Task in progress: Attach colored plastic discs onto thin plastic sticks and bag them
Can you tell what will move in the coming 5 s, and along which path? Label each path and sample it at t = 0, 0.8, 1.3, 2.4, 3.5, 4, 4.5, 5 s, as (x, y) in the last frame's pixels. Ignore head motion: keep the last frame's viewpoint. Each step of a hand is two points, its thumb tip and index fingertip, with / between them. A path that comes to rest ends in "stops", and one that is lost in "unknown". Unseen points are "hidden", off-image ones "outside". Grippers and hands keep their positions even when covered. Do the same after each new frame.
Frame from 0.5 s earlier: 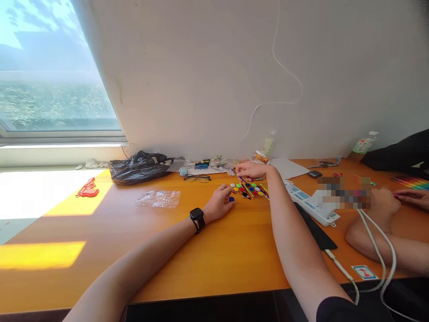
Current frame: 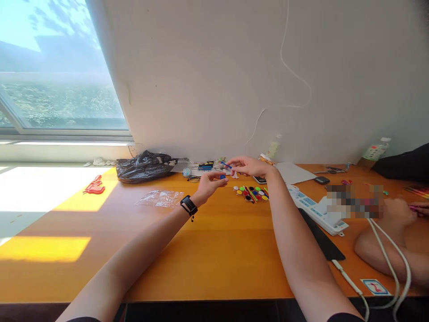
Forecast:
blue plastic disc: (222, 177) (201, 181) (199, 174) (199, 175) (198, 175) (202, 171) (197, 158) (190, 154)
blue plastic stick: (227, 166) (197, 182) (205, 178) (204, 178) (196, 179) (200, 178) (199, 158) (190, 155)
left hand: (231, 180)/(227, 176) (207, 202)/(215, 189) (203, 183)/(211, 179) (203, 181)/(217, 176) (200, 174)/(211, 167) (202, 174)/(205, 168) (198, 159)/(194, 155) (192, 156)/(188, 151)
right hand: (230, 172)/(225, 168) (220, 186)/(217, 189) (216, 183)/(217, 187) (215, 181)/(211, 186) (216, 171)/(212, 175) (212, 162)/(209, 160) (215, 171)/(212, 132) (366, 244)/(254, 215)

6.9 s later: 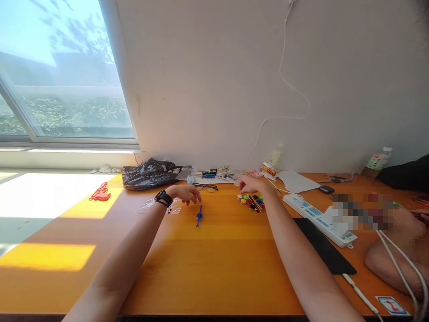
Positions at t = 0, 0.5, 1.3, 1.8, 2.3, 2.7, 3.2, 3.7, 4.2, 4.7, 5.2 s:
white plastic disc: hidden (232, 185) (214, 171) (216, 176) (218, 177) (220, 177) (220, 173) stops
white plastic stick: hidden hidden hidden hidden hidden (254, 202) (246, 185) (228, 171) (219, 168) (220, 174) (220, 172)
left hand: (195, 204)/(201, 204) (212, 192)/(213, 189) (217, 170)/(216, 171) (218, 179)/(218, 180) (220, 180)/(219, 182) (222, 181)/(221, 183) (223, 172)/(220, 180) (221, 169)/(222, 175) (219, 164)/(227, 174) (223, 178)/(225, 177) (223, 175)/(226, 173)

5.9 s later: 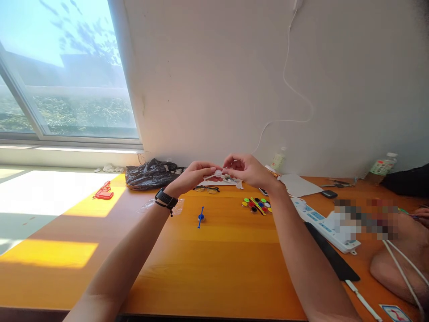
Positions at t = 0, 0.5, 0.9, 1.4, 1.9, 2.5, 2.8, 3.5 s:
white plastic disc: (219, 173) (211, 164) (208, 162) (213, 191) (216, 216) (221, 221) (218, 223) hidden
white plastic stick: (219, 170) (213, 165) (209, 162) (214, 191) (218, 217) (222, 221) (220, 223) hidden
left hand: (221, 170)/(224, 172) (212, 162)/(213, 160) (210, 159)/(209, 158) (217, 192)/(216, 190) (218, 215)/(223, 216) (220, 215)/(225, 214) (221, 225)/(223, 225) (223, 214)/(227, 215)
right hand: (223, 171)/(226, 170) (223, 156)/(225, 140) (228, 150)/(235, 176) (222, 157)/(229, 176) (217, 162)/(228, 178) (220, 159)/(225, 181) stops

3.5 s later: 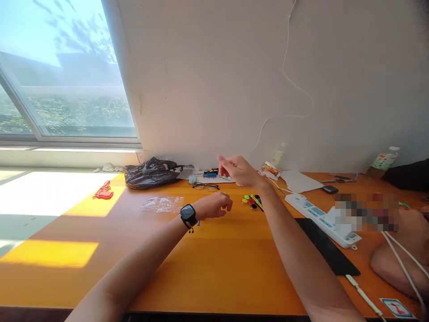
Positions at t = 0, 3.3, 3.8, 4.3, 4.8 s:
yellow plastic disc: (245, 200) (245, 200) (243, 201) (234, 188) (222, 171)
left hand: (223, 211)/(227, 213) (210, 213)/(213, 210) (209, 214)/(214, 210) (218, 206)/(220, 202) (227, 185)/(230, 178)
right hand: (218, 156)/(224, 178) (249, 198)/(247, 197) (247, 205)/(248, 200) (243, 198)/(245, 195) (224, 176)/(229, 177)

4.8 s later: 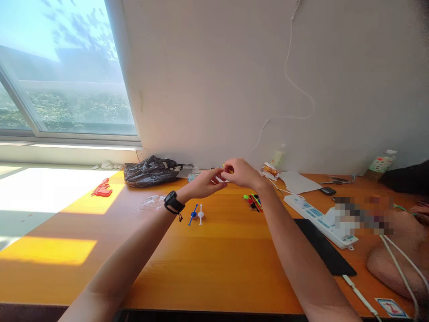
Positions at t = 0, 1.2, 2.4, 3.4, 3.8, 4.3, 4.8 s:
yellow plastic disc: (223, 170) (213, 166) (215, 170) hidden hidden hidden hidden
yellow plastic stick: hidden (214, 155) (211, 170) hidden hidden hidden hidden
left hand: (227, 185)/(230, 177) (220, 169)/(220, 169) (223, 172)/(224, 169) (223, 175)/(223, 174) stops
right hand: (224, 175)/(229, 177) (219, 159)/(213, 161) (221, 167)/(214, 167) (222, 169)/(211, 169) (220, 170)/(212, 172) stops

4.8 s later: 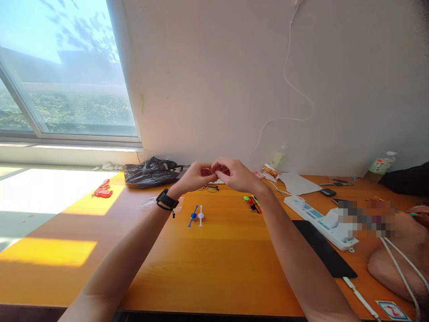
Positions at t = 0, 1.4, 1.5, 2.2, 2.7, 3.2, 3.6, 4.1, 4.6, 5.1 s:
left hand: (223, 177)/(223, 178) (220, 174)/(221, 171) (220, 173)/(221, 171) (221, 174)/(221, 172) (222, 176)/(223, 173) (222, 173)/(223, 171) (222, 172)/(222, 172) (221, 172)/(222, 173) stops

